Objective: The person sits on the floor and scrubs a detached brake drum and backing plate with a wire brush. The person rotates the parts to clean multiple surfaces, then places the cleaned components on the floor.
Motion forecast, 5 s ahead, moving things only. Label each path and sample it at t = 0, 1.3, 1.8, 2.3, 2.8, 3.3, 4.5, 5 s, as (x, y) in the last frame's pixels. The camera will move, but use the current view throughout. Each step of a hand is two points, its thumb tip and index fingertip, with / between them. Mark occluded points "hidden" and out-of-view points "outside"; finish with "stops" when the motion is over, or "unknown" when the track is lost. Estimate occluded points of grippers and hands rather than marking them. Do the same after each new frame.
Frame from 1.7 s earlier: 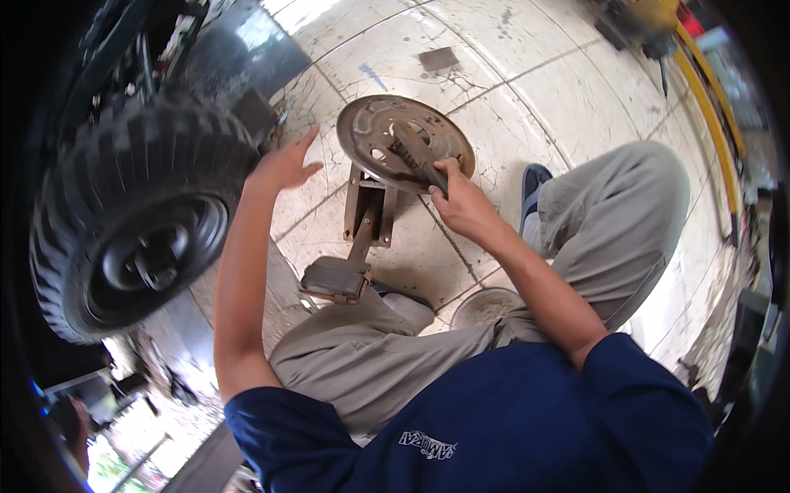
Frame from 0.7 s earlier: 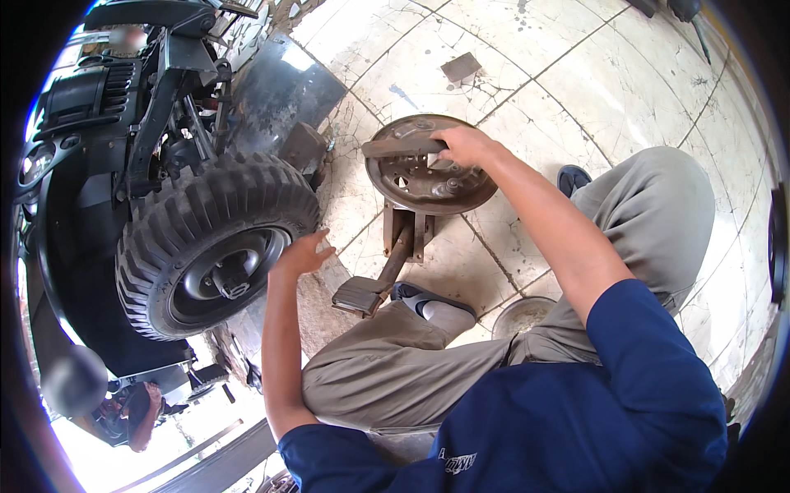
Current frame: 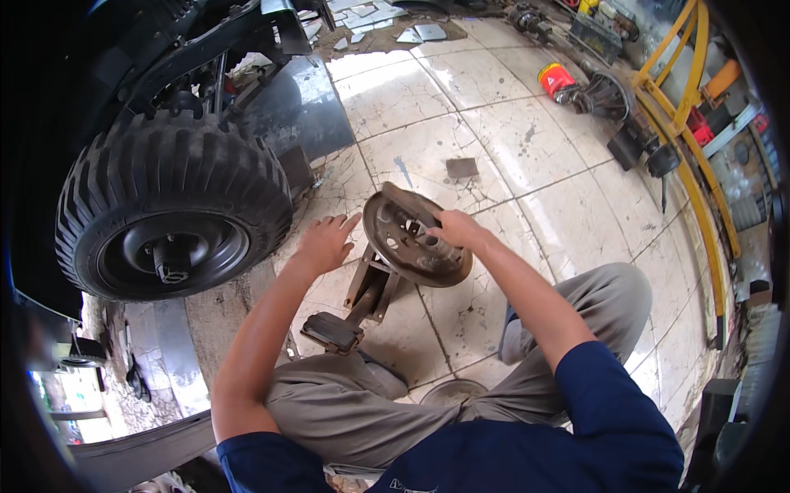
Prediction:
wire brush: (411, 205) (403, 209) (408, 206) (417, 199) (409, 210) (421, 203) (427, 264) (385, 292)
left hand: (349, 247)/(358, 213) (376, 257)/(384, 227) (359, 276)/(363, 252) (371, 276)/(376, 254) (362, 287)/(364, 268) (366, 282)/(360, 268) (347, 293)/(347, 276) (328, 287)/(326, 275)
right hand: (430, 239)/(434, 218) (429, 229)/(430, 217) (420, 224)/(424, 212) (431, 220)/(430, 207) (428, 233)/(428, 224) (435, 227)/(437, 212) (429, 302)/(436, 278) (404, 328)/(402, 295)

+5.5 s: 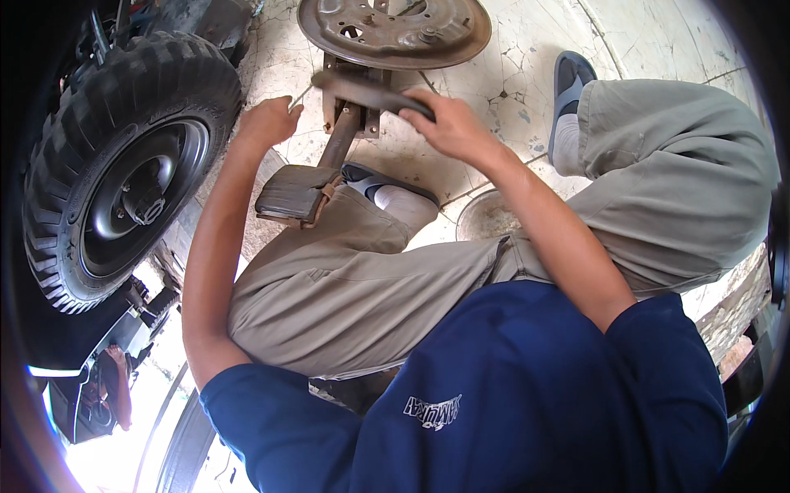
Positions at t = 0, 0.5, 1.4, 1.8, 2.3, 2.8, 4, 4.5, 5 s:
wire brush: (370, 94) (362, 112) (390, 90) (359, 112) (358, 111) (357, 109) (397, 93) (409, 93) (401, 89)
round brake backing plate: (394, 22) (394, 22) (394, 22) (394, 22) (394, 22) (394, 22) (404, 12) (408, 14) (420, 21)
left hand: (302, 107)/(289, 102) (311, 73)/(284, 63) (282, 102)/(274, 99) (307, 116)/(305, 107) (308, 124)/(303, 114) (302, 114)/(299, 105) (385, 64)/(370, 53) (357, 64)/(381, 48) (353, 58)/(379, 45)
right hand: (399, 114)/(404, 97) (391, 121)/(405, 127) (402, 106)/(414, 127) (387, 128)/(405, 142) (393, 114)/(411, 133) (396, 107)/(413, 127) (403, 98)/(416, 114) (416, 103)/(428, 126) (413, 95)/(429, 124)

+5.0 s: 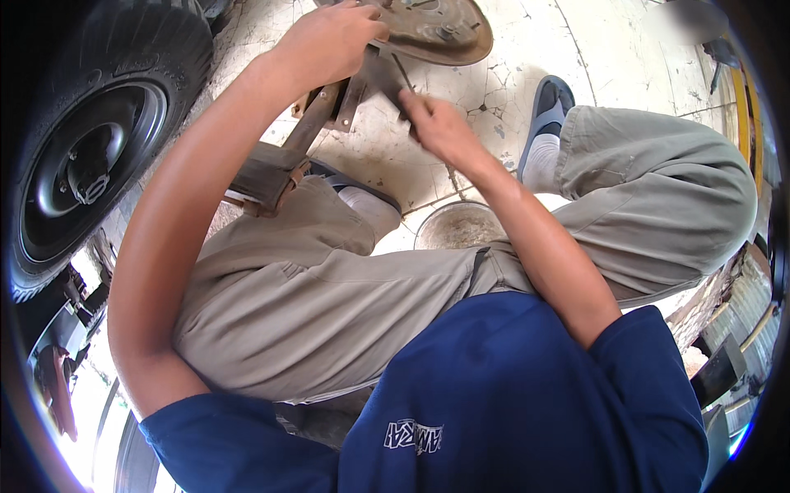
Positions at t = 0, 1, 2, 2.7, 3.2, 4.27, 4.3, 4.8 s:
wire brush: (388, 84) (375, 101) (448, 32) (446, 18) (443, 23) (427, 27) (424, 27) outside
round brake backing plate: (420, 20) (408, 5) (407, 4) (402, 5) (400, 7) (398, 4) (396, 5) outside
left hand: (348, 41)/(378, 33) (342, 46)/(376, 37) (331, 33)/(354, 16) (341, 43)/(360, 21) (356, 49)/(357, 19) (356, 32)/(362, 22) (357, 33)/(363, 22) (356, 28)/(364, 15)
right hand: (401, 91)/(408, 126) (395, 115)/(416, 143) (470, 70)/(475, 44) (460, 52)/(468, 28) (456, 54)/(465, 25) (433, 56)/(449, 22) (434, 69)/(448, 31) (432, 22)/outside

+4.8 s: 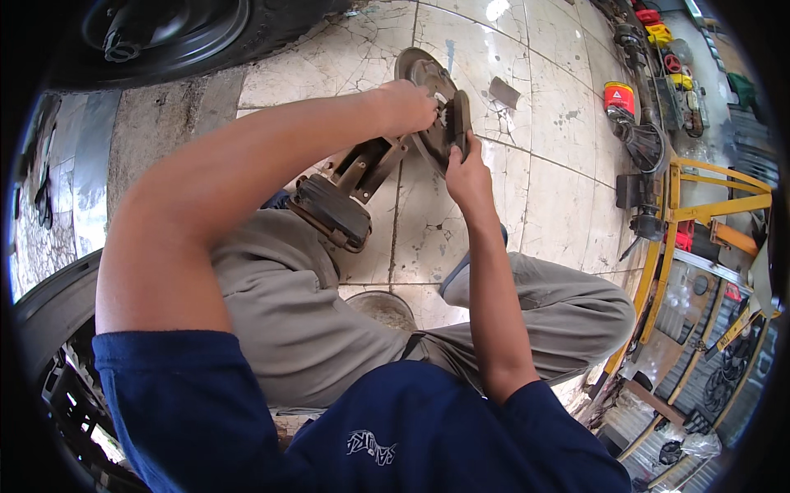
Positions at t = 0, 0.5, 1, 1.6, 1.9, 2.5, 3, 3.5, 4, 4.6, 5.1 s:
wire brush: (462, 124) (453, 148) (463, 126) (455, 143) (454, 151) (473, 145) (489, 141) (480, 152) (474, 128) (455, 141) (462, 144)
left hand: (404, 122)/(414, 116) (393, 127)/(408, 115) (398, 131)/(415, 115) (391, 133)/(406, 112) (397, 135)/(407, 113) (390, 127)/(401, 110) (389, 126)/(403, 114) (385, 117)/(400, 113) (389, 116)/(403, 110) stops
right hand: (456, 153)/(473, 140) (444, 178)/(462, 155) (449, 158)/(470, 141) (447, 182)/(467, 162) (453, 182)/(468, 160) (435, 190)/(456, 164) (437, 164)/(459, 146) (429, 193)/(452, 169) (434, 158)/(456, 138) (429, 176)/(452, 155) (438, 174)/(460, 156)

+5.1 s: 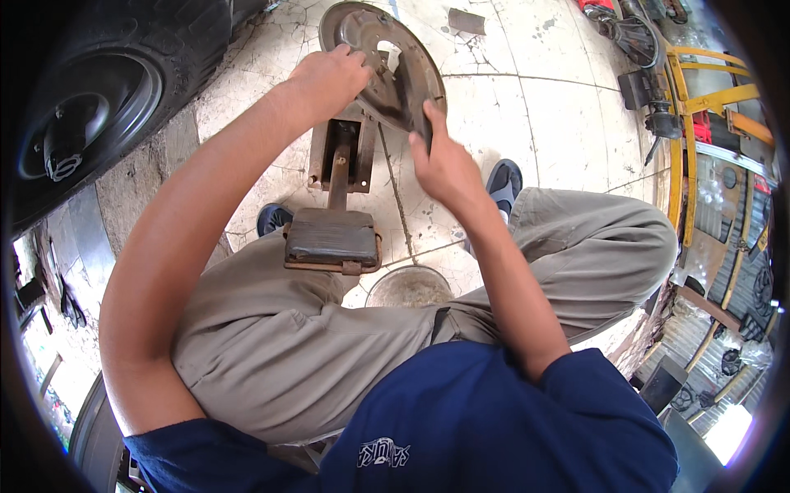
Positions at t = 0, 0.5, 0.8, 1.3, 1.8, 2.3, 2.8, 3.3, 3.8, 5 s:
wire brush: (418, 101) (413, 89) (424, 88) (463, 80) (479, 132) (474, 138) stops
round brake backing plate: (384, 69) (379, 67) (380, 67) (384, 69) (387, 71) (385, 70) (387, 68) (400, 55) (471, 40) (475, 69)
rusty pedal and bracket assembly: (339, 171) (339, 171) (339, 171) (339, 171) (339, 171) (339, 171) (335, 163) (333, 153) (326, 153) (331, 133)
left hand: (341, 95)/(353, 76) (334, 100)/(346, 80) (336, 97)/(349, 78) (336, 80)/(345, 50) (282, 156)/(291, 136) (262, 207)/(330, 169) (309, 196)/(350, 184) (313, 211)/(323, 204) (307, 213)/(318, 205) (311, 191)/(324, 183)
right hand: (416, 135)/(436, 106) (409, 131)/(422, 99) (413, 134)/(425, 102) (445, 123)/(454, 94) (458, 155)/(485, 138) (400, 127)/(393, 89) (409, 113)/(392, 80) (451, 85)/(429, 58) (504, 72)/(483, 46) (487, 119)/(474, 92)

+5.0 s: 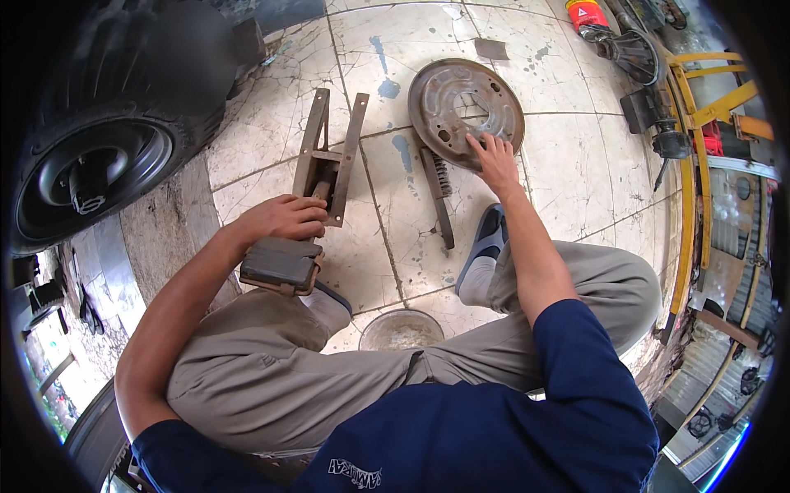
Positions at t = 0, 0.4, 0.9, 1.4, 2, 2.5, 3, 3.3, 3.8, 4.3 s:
wire brush: (437, 195) (438, 194) (413, 204) (425, 171) (374, 182) (323, 197) (350, 206) (344, 215) (349, 199) (389, 176)
rusty pedal and bracket assembly: (321, 187) (322, 186) (320, 186) (348, 184) (324, 164) (341, 190) (348, 191) (347, 186) stops
left hand: (303, 241)/(315, 234) (306, 240)/(320, 230) (304, 229)/(326, 216) (314, 231)/(335, 230) (303, 199)/(323, 178) (330, 242)/(338, 222) (332, 234)/(342, 206) (317, 224)/(339, 184) (286, 141)/(295, 111) (285, 120)/(287, 98)
right hand: (483, 162)/(468, 135) (441, 194)/(461, 173) (457, 205)/(461, 189) (452, 172)/(463, 156) (395, 188)/(405, 154) (384, 206)/(365, 171) (400, 207)/(388, 168) (391, 220)/(378, 183) (414, 203)/(404, 168) (427, 177)/(441, 139)

